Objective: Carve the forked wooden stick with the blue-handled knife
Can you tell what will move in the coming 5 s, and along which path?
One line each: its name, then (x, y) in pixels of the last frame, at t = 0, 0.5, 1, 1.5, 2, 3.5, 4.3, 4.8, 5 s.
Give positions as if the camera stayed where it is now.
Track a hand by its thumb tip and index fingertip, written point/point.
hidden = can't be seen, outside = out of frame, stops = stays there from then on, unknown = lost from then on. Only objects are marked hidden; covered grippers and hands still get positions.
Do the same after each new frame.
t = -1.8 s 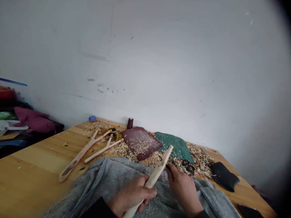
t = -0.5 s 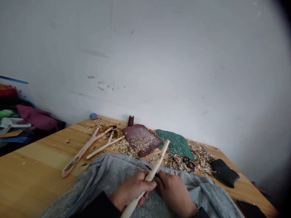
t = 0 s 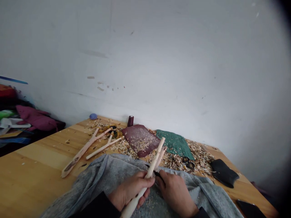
blue-handled carving knife: (158, 174) (163, 169) (160, 171) (160, 172) (162, 173) (162, 174) (165, 174) (166, 172) (161, 176)
left hand: (156, 178)/(153, 184) (154, 172)/(154, 180) (155, 183)/(152, 183) (155, 178)/(152, 180) (155, 186)/(153, 180) (155, 188)/(153, 183) (155, 191)/(153, 185) (155, 189)/(154, 184) (155, 188)/(153, 184)
right hand: (160, 176)/(160, 181) (165, 171)/(165, 174) (162, 174)/(162, 179) (163, 175)/(162, 179) (163, 174)/(161, 175) (163, 175)/(161, 177) (166, 175)/(163, 177) (167, 173)/(165, 174) (162, 177)/(159, 179)

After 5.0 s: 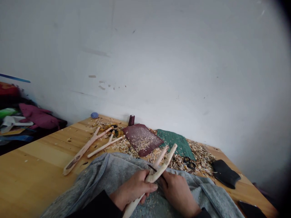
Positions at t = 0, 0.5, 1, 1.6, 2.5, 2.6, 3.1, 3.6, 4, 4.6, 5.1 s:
blue-handled carving knife: (161, 176) (160, 177) (160, 177) (168, 168) (160, 177) (166, 172) (166, 171) (166, 170) (160, 175) (164, 172) (165, 171)
right hand: (162, 177)/(159, 178) (162, 178)/(159, 180) (162, 178)/(159, 180) (169, 170)/(167, 171) (161, 179)/(158, 180) (166, 173)/(164, 175) (167, 172)/(166, 176) (167, 173)/(167, 177) (163, 177)/(163, 182) (166, 174)/(165, 178) (166, 174)/(166, 178)

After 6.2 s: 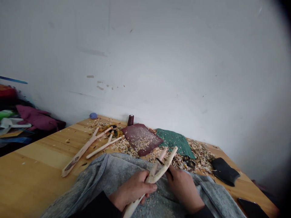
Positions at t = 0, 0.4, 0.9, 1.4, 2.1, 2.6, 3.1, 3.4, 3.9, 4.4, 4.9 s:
blue-handled carving knife: (169, 170) (161, 176) (162, 175) (163, 175) (164, 174) (162, 176) (161, 178) (168, 170) (168, 170) (164, 176) (168, 174)
right hand: (168, 171)/(167, 173) (163, 179)/(161, 180) (163, 179)/(160, 180) (166, 177)/(164, 179) (165, 176)/(163, 178) (163, 179)/(160, 180) (162, 180)/(160, 181) (168, 171)/(168, 174) (168, 172)/(167, 174) (164, 177)/(162, 178) (168, 173)/(166, 175)

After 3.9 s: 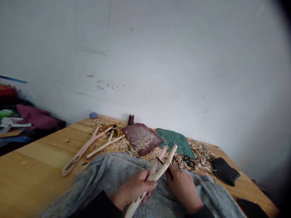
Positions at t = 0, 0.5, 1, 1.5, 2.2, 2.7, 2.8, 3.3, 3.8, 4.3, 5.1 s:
blue-handled carving knife: (168, 170) (164, 176) (168, 174) (168, 173) (166, 170) (164, 171) (158, 176) (158, 178) (158, 178) (160, 176) (166, 170)
left hand: (155, 185)/(153, 184) (155, 186)/(153, 186) (155, 188)/(153, 187) (157, 187)/(154, 186) (158, 178)/(154, 183) (155, 184)/(153, 181) (156, 181)/(152, 180) (156, 182)/(151, 183) (155, 183)/(151, 182) stops
right hand: (168, 171)/(167, 173) (164, 176)/(162, 178) (168, 173)/(167, 175) (168, 173)/(166, 175) (166, 172)/(168, 176) (165, 173)/(166, 178) (161, 178)/(161, 182) (161, 179)/(161, 183) (162, 180)/(161, 183) (162, 178)/(162, 182) (167, 173)/(169, 177)

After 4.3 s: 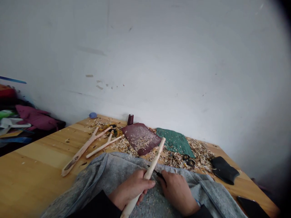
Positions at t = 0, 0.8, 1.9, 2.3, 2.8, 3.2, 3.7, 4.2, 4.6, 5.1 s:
blue-handled carving knife: (160, 175) (165, 169) (169, 167) (166, 169) (164, 171) (162, 174) (163, 174) (163, 175) (163, 176) (168, 171)
left hand: (154, 183)/(151, 181) (155, 184)/(151, 183) (155, 186)/(152, 184) (155, 184)/(151, 182) (154, 184)/(150, 183) (154, 185)/(151, 184) (155, 188)/(151, 186) (153, 191)/(149, 187) stops
right hand: (161, 178)/(162, 181) (167, 172)/(168, 176) (170, 171)/(171, 174) (168, 172)/(169, 175) (166, 174)/(166, 178) (164, 177)/(164, 179) (165, 177)/(162, 177) (164, 177)/(162, 178) (164, 177)/(161, 177) (168, 173)/(167, 174)

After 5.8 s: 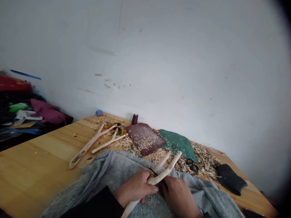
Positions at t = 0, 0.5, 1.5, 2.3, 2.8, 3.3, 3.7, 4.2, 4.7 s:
blue-handled carving knife: (162, 180) (163, 181) (163, 181) (172, 173) (171, 174) (169, 176) (171, 173) (166, 178) (165, 178)
right hand: (165, 183)/(162, 185) (165, 182)/(162, 184) (164, 183)/(161, 184) (172, 174)/(171, 175) (171, 175)/(170, 176) (169, 177)/(168, 178) (170, 175)/(169, 175) (167, 179)/(165, 179) (165, 179)/(164, 181)

